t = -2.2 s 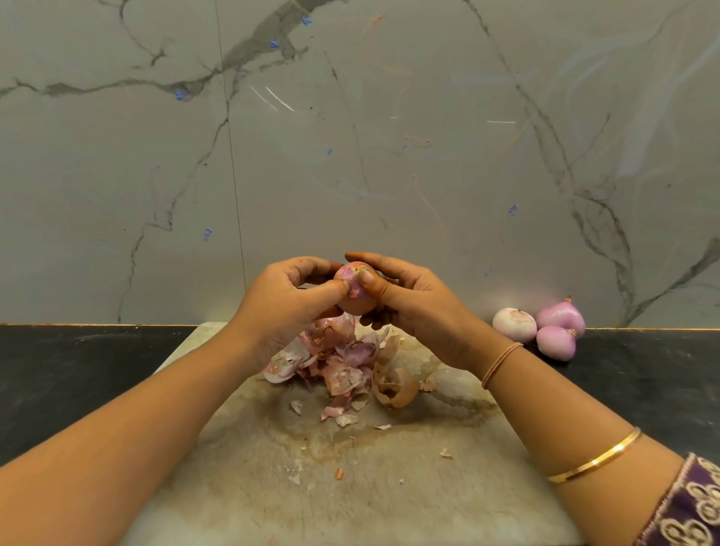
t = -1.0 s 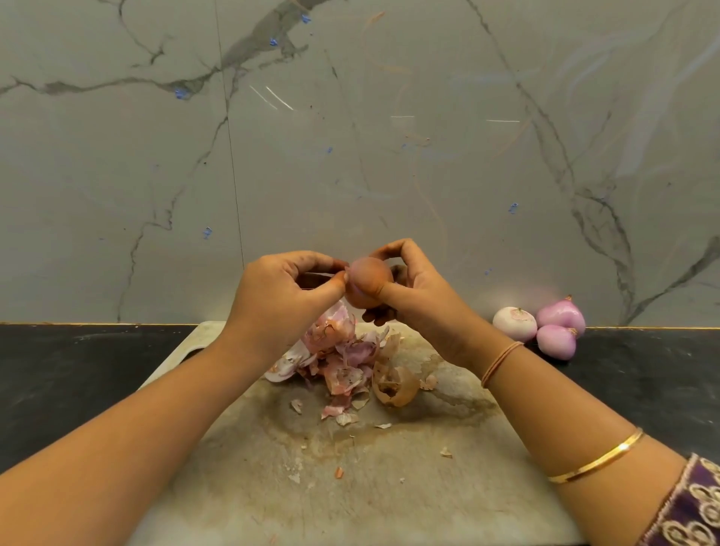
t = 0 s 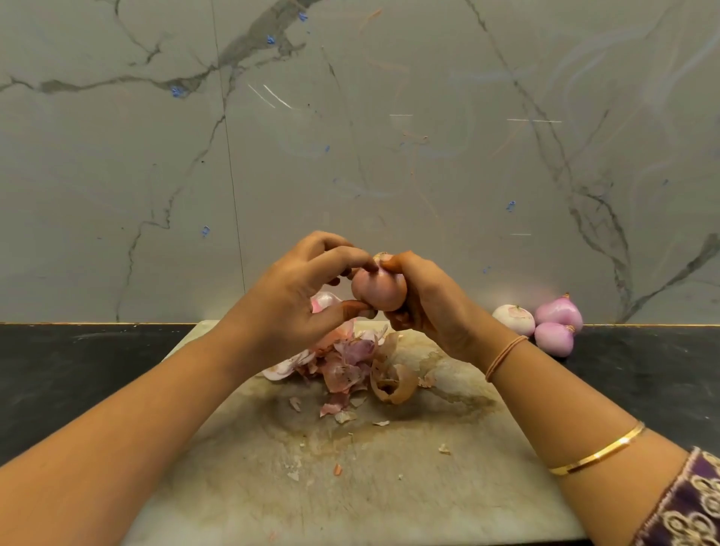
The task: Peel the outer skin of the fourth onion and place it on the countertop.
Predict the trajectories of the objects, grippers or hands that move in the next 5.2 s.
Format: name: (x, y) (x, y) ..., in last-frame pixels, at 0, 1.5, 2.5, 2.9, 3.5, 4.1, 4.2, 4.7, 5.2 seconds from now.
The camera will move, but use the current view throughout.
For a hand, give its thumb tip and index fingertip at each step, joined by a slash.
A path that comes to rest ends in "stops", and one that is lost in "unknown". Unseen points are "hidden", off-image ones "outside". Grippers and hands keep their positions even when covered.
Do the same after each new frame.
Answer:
small red onion with papery skin: (379, 285) (377, 285) (365, 278) (362, 284) (364, 274) (365, 275) (365, 276) (357, 277) (362, 281)
left hand: (370, 304)/(380, 260) (365, 294)/(365, 270) (347, 268)/(357, 253) (341, 269)/(349, 262) (355, 266)/(352, 252) (341, 273)/(345, 266) (341, 271)/(346, 265) (332, 276)/(334, 270) (330, 271)/(326, 272)
right hand: (375, 257)/(361, 281) (373, 254)/(366, 281) (351, 283)/(357, 257) (351, 282)/(356, 268) (344, 294)/(355, 253) (337, 296)/(367, 258) (336, 297)/(368, 257) (332, 301)/(355, 254) (358, 291)/(349, 268)

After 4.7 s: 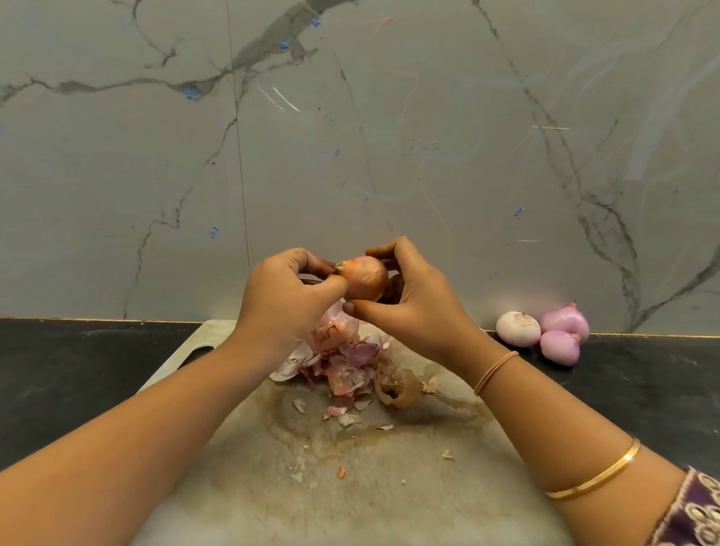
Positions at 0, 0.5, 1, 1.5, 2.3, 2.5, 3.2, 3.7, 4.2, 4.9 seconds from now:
small red onion with papery skin: (363, 280) (369, 284) (395, 267) (390, 277) (383, 282) (382, 284) (382, 281) (385, 276) (382, 278) (372, 289)
left hand: (338, 279)/(341, 273) (337, 274)/(333, 275) (309, 278)/(311, 281) (363, 266)/(355, 282) (379, 304)/(385, 263) (377, 305)/(383, 260) (371, 297)/(377, 268) (367, 296)/(378, 264) (368, 289)/(382, 245) (372, 279)/(350, 247)
right hand: (338, 303)/(363, 257) (365, 294)/(356, 272) (411, 264)/(366, 275) (390, 265)/(365, 274) (389, 263)/(363, 281) (387, 262)/(360, 285) (387, 257)/(359, 289) (390, 253)/(361, 284) (392, 246)/(357, 283) (372, 273)/(359, 274)

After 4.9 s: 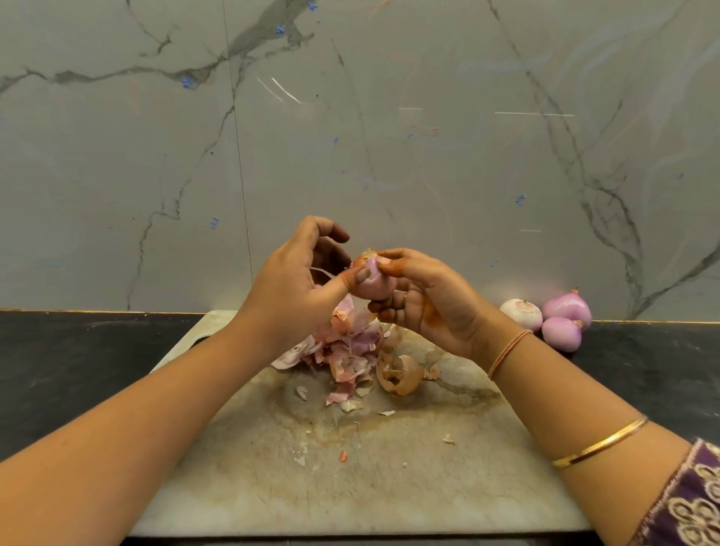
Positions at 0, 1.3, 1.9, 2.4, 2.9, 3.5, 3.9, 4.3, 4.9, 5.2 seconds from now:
small red onion with papery skin: (372, 277) (385, 272) (386, 268) (373, 269) (366, 274) (382, 262) (379, 264) stops
left hand: (372, 267)/(350, 235) (377, 289)/(382, 248) (375, 287)/(365, 272) (348, 264)/(353, 266) (342, 269)/(339, 272) (374, 293)/(369, 243) (362, 278)/(362, 262) (361, 283)/(361, 256) (364, 280)/(359, 261) (368, 280)/(373, 246)
right hand: (372, 262)/(359, 263) (391, 253)/(359, 273) (389, 252)/(373, 263) (354, 274)/(372, 239) (354, 280)/(362, 246) (388, 243)/(365, 253) (385, 244)/(360, 265) stops

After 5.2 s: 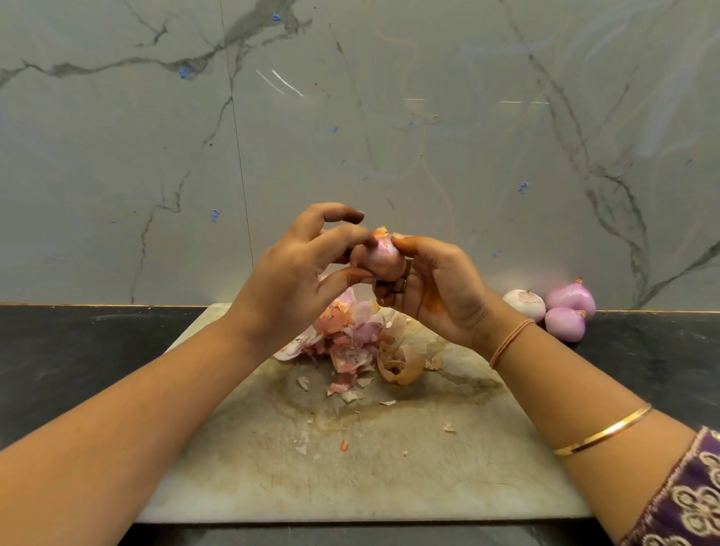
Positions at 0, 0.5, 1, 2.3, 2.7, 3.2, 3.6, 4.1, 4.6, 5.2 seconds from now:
small red onion with papery skin: (378, 257) (380, 255) (372, 255) (369, 255) (379, 244) (387, 244) (381, 251) (378, 257) (377, 260) (378, 264)
left hand: (368, 270)/(374, 236) (364, 261)/(367, 247) (360, 246)/(352, 237) (341, 240)/(342, 245) (335, 246)/(338, 242) (357, 253)/(358, 251) (365, 264)/(361, 227) (343, 259)/(354, 244) (351, 256)/(355, 246) (351, 264)/(372, 240)
right hand: (386, 239)/(359, 253) (386, 236)/(357, 254) (368, 248)/(370, 222) (362, 252)/(362, 227) (391, 237)/(364, 226) (400, 229)/(368, 241) (387, 234)/(361, 248) (386, 233)/(354, 256) stops

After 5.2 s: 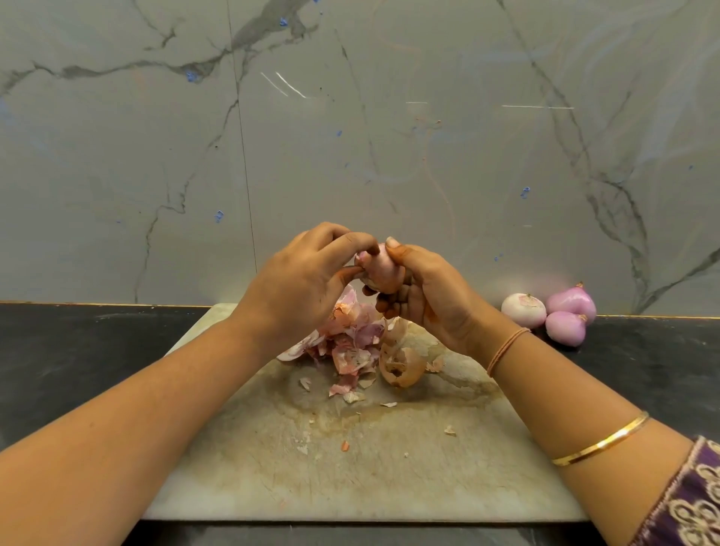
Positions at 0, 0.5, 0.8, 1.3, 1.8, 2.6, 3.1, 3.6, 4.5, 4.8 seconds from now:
left hand: (354, 266)/(375, 243) (370, 275)/(372, 242) (364, 269)/(369, 251) (365, 267)/(369, 253) (358, 249)/(346, 231) (358, 256)/(362, 230) (360, 260)/(361, 254) (348, 256)/(356, 253) (345, 250)/(349, 252) (322, 246)/(328, 249)
right hand: (384, 236)/(360, 261) (379, 237)/(365, 259) (386, 233)/(360, 257) (386, 234)/(362, 256) (374, 254)/(371, 236) (360, 274)/(371, 231) (346, 271)/(362, 243) (345, 276)/(359, 242) (358, 270)/(358, 239) (357, 272)/(353, 244)

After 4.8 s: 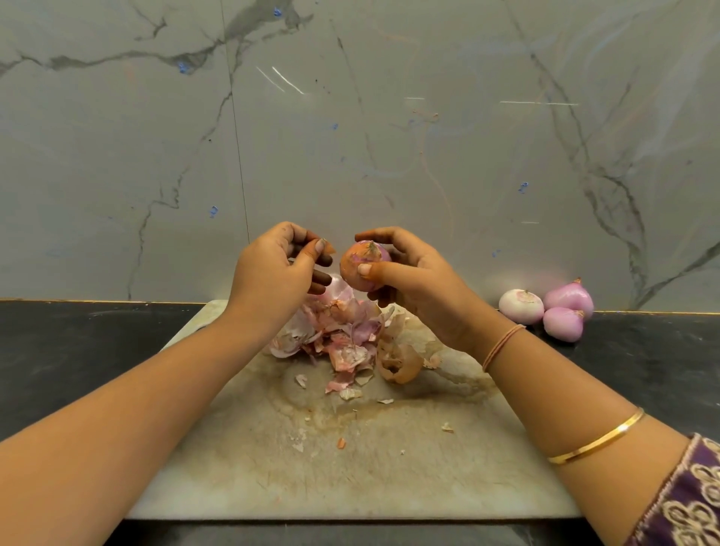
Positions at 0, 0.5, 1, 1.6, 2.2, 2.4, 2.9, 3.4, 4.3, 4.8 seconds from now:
small red onion with papery skin: (366, 266) (373, 258) (364, 261) (381, 245) (376, 247) (376, 249) (377, 250) (374, 267) stops
left hand: (318, 242)/(324, 245) (360, 254)/(356, 247) (328, 251)/(329, 253) (370, 265)/(367, 223) (351, 251)/(356, 235) (359, 253)/(368, 217) (359, 243)/(357, 222) (365, 263)/(362, 250) (362, 251)/(361, 250) (361, 254)/(356, 257)
right hand: (353, 268)/(349, 239) (352, 272)/(361, 228) (348, 273)/(355, 233) (393, 244)/(364, 248) (386, 237)/(360, 252) (386, 240)/(360, 256) (386, 218)/(350, 263) (374, 228)/(350, 264) (375, 231)/(348, 275) (370, 235)/(352, 277)

